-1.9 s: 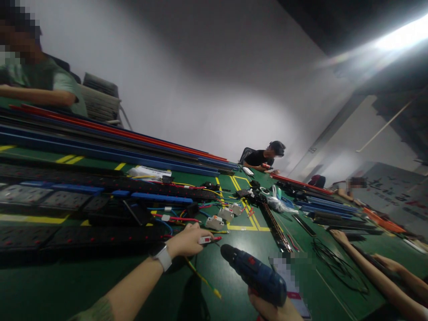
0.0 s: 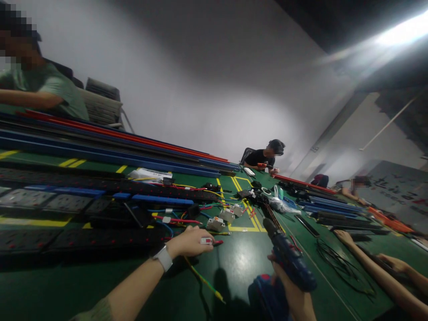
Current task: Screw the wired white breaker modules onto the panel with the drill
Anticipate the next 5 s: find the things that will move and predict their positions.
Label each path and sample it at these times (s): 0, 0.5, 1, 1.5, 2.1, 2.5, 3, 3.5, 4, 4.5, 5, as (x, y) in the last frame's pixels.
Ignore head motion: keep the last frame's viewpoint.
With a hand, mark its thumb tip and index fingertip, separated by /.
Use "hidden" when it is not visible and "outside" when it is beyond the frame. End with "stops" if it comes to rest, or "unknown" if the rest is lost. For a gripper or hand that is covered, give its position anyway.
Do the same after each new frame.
blue cordless drill: hidden (286, 243) (285, 244) (285, 241) (285, 241) (285, 241) (285, 241) (286, 243) (272, 245) (244, 245) (242, 244)
left hand: (211, 249)/(216, 243) (212, 243)/(212, 240) (211, 228)/(209, 231) (199, 222)/(202, 220) (197, 218)/(200, 221) (200, 223)/(205, 218) (204, 223)/(206, 222) stops

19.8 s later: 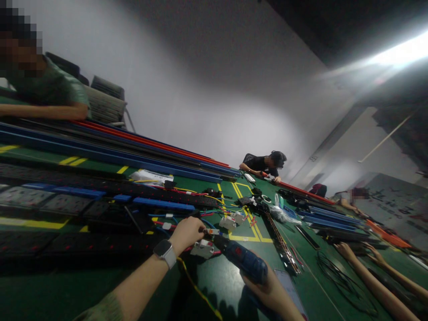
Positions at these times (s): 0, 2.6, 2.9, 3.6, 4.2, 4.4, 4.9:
blue cordless drill: (244, 259) (286, 239) stops
left hand: (203, 232)/(206, 232) (205, 228)/(209, 228) (205, 228)/(209, 229) (206, 227)/(210, 230) (206, 227)/(209, 227) (205, 228)/(208, 228) (212, 228)/(209, 228)

